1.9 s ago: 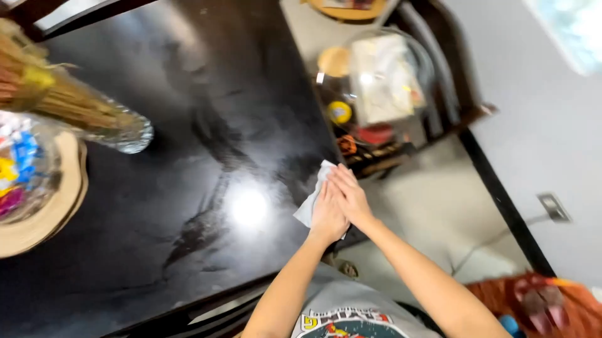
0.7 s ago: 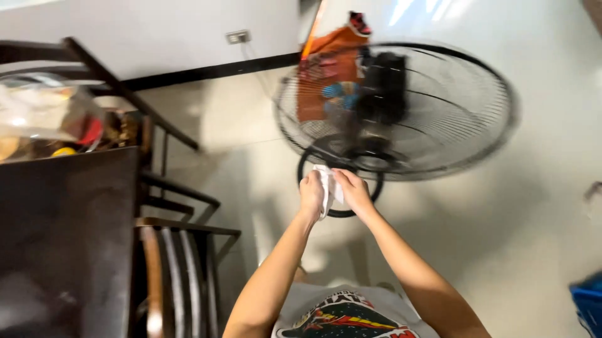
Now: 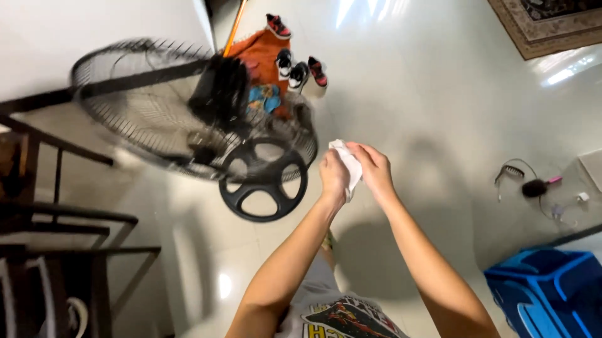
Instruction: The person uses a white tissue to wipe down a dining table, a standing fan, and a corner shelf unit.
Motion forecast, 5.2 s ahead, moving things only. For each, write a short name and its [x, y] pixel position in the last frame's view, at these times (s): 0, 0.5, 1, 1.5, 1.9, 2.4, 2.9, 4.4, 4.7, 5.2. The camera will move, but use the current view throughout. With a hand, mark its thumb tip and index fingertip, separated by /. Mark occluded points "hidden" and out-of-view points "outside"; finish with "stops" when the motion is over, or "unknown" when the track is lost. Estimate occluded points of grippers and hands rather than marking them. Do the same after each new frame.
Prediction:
white tissue: [349, 167] [345, 93] [267, 117] [272, 93] [284, 100] [286, 117] [273, 125] [4, 126] outside outside
black standing fan: [212, 127] [212, 127] [212, 127] [221, 112] [227, 106] [239, 79] [228, 76] [170, 70] hidden hidden
left hand: [332, 150]/[346, 149] [326, 87]/[337, 86] [252, 121]/[241, 135] [253, 98]/[251, 102] [264, 96]/[265, 100] [270, 103]/[266, 97] [257, 117]/[248, 110] outside outside outside
right hand: [357, 147]/[349, 144] [357, 76]/[349, 78] [281, 106]/[272, 100] [255, 134]/[250, 129] [264, 132]/[254, 133] [277, 116]/[260, 121] [271, 127]/[274, 123] [15, 112]/[9, 110] outside outside

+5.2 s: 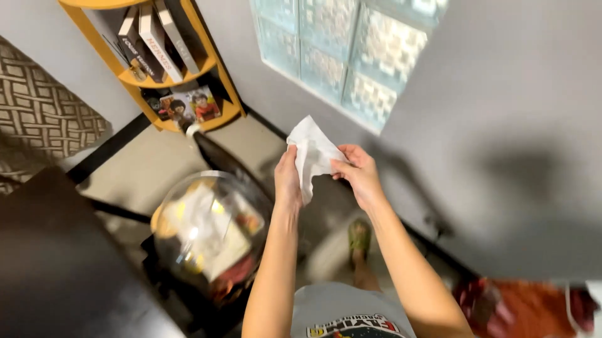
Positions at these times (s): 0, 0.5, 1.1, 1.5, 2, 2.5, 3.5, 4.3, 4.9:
white tissue: [312, 153] [286, 74] [170, 18] outside outside outside outside outside outside
left hand: [293, 149]/[305, 146] [267, 77]/[274, 72] [155, 18]/[154, 12] outside outside outside outside outside outside
right hand: [334, 161]/[336, 150] [313, 73]/[310, 73] [202, 7]/[198, 6] outside outside outside outside outside outside

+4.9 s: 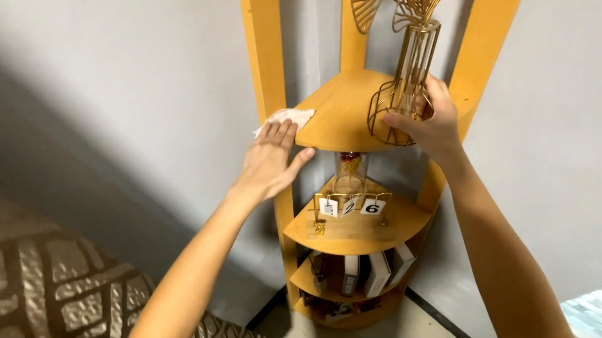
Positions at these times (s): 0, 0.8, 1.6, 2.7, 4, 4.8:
white tissue: [288, 118] [344, 75] [443, 113] [282, 123] [299, 118] [309, 121]
gold wire vase with metal leaves: [409, 83] [416, 83] [594, 119] [397, 81] [412, 78] [421, 76]
left hand: [311, 151]/[289, 121] [370, 72]/[367, 67] [460, 134]/[470, 125] [267, 145]/[272, 139] [291, 132]/[298, 123] [314, 140]/[318, 124]
right hand: [383, 118]/[406, 74] [393, 124]/[421, 80] [532, 171]/[590, 110] [367, 118]/[394, 75] [381, 112]/[412, 68] [391, 109]/[424, 63]

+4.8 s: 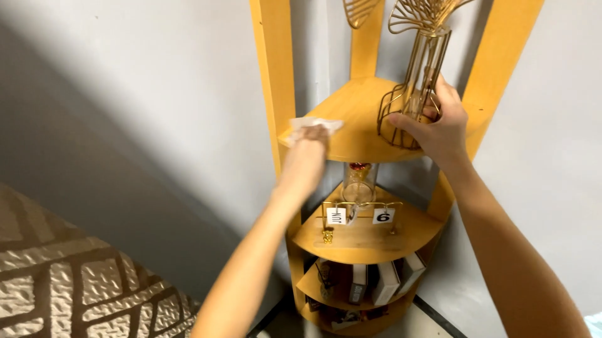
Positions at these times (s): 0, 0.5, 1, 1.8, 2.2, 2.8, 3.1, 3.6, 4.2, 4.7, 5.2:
white tissue: [313, 127] [377, 142] [360, 77] [493, 92] [331, 102] [454, 94] [400, 87] [341, 90] [339, 129] [433, 102] [334, 105]
gold wire vase with metal leaves: [420, 86] [533, 99] outside outside [568, 119] [586, 133] [597, 116] [545, 110] [542, 109] outside [591, 105]
left hand: [318, 145]/[322, 130] [397, 172]/[397, 145] [404, 91]/[375, 79] [475, 110]/[479, 109] [328, 109]/[330, 104] [446, 117]/[460, 111] [388, 117]/[405, 97] [347, 111]/[346, 104] [339, 141]/[348, 127] [446, 138]/[445, 121] [341, 110]/[341, 89]
right hand: [392, 117]/[423, 74] [481, 136]/[535, 77] [554, 161]/outside [596, 169]/outside [509, 154]/[572, 102] [524, 168]/[593, 115] [530, 154]/[595, 95] [489, 150]/[545, 88] [488, 147]/[544, 88] [545, 156]/outside [524, 148]/[595, 86]

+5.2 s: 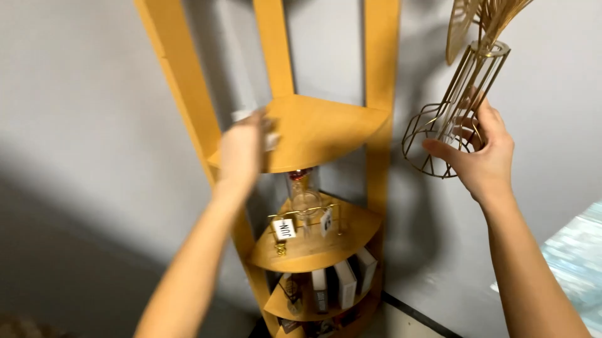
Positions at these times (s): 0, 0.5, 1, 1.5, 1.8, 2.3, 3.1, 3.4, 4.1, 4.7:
white tissue: [260, 128] [329, 132] [455, 203] [224, 133] [245, 112] [380, 107] [354, 129] [394, 105] [240, 147] [170, 103]
gold wire vase with metal leaves: [465, 101] [453, 109] [525, 106] [418, 93] [405, 103] [491, 101] [471, 116] [500, 124] [323, 93] [265, 68]
left hand: [267, 132]/[264, 111] [337, 151]/[345, 137] [452, 197]/[457, 192] [221, 152]/[235, 138] [244, 127]/[246, 125] [367, 130]/[382, 119] [352, 153]/[356, 136] [390, 125]/[395, 120] [234, 167]/[245, 149] [151, 119]/[159, 90]
right hand: [426, 144]/[464, 86] [417, 150]/[451, 94] [474, 147]/[530, 90] [385, 137]/[424, 76] [374, 141]/[400, 89] [446, 143]/[488, 91] [435, 155]/[469, 107] [456, 162]/[499, 110] [299, 125]/[323, 80] [291, 100]/[330, 68]

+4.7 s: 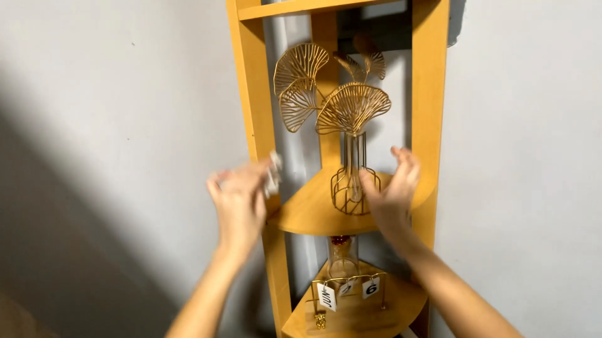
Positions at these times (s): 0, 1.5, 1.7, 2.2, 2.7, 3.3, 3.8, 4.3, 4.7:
white tissue: [273, 175] [260, 10] [275, 8] [315, 1] outside outside outside outside [374, 5]
left hand: [256, 186]/[268, 165] [253, 13]/[255, 19] [264, 18]/[258, 19] [265, 15]/[265, 11] outside [350, 13]/[364, 14] outside [297, 13]/[290, 10] [375, 3]/[375, 0]
right hand: [359, 174]/[395, 150] outside outside outside outside outside outside outside outside

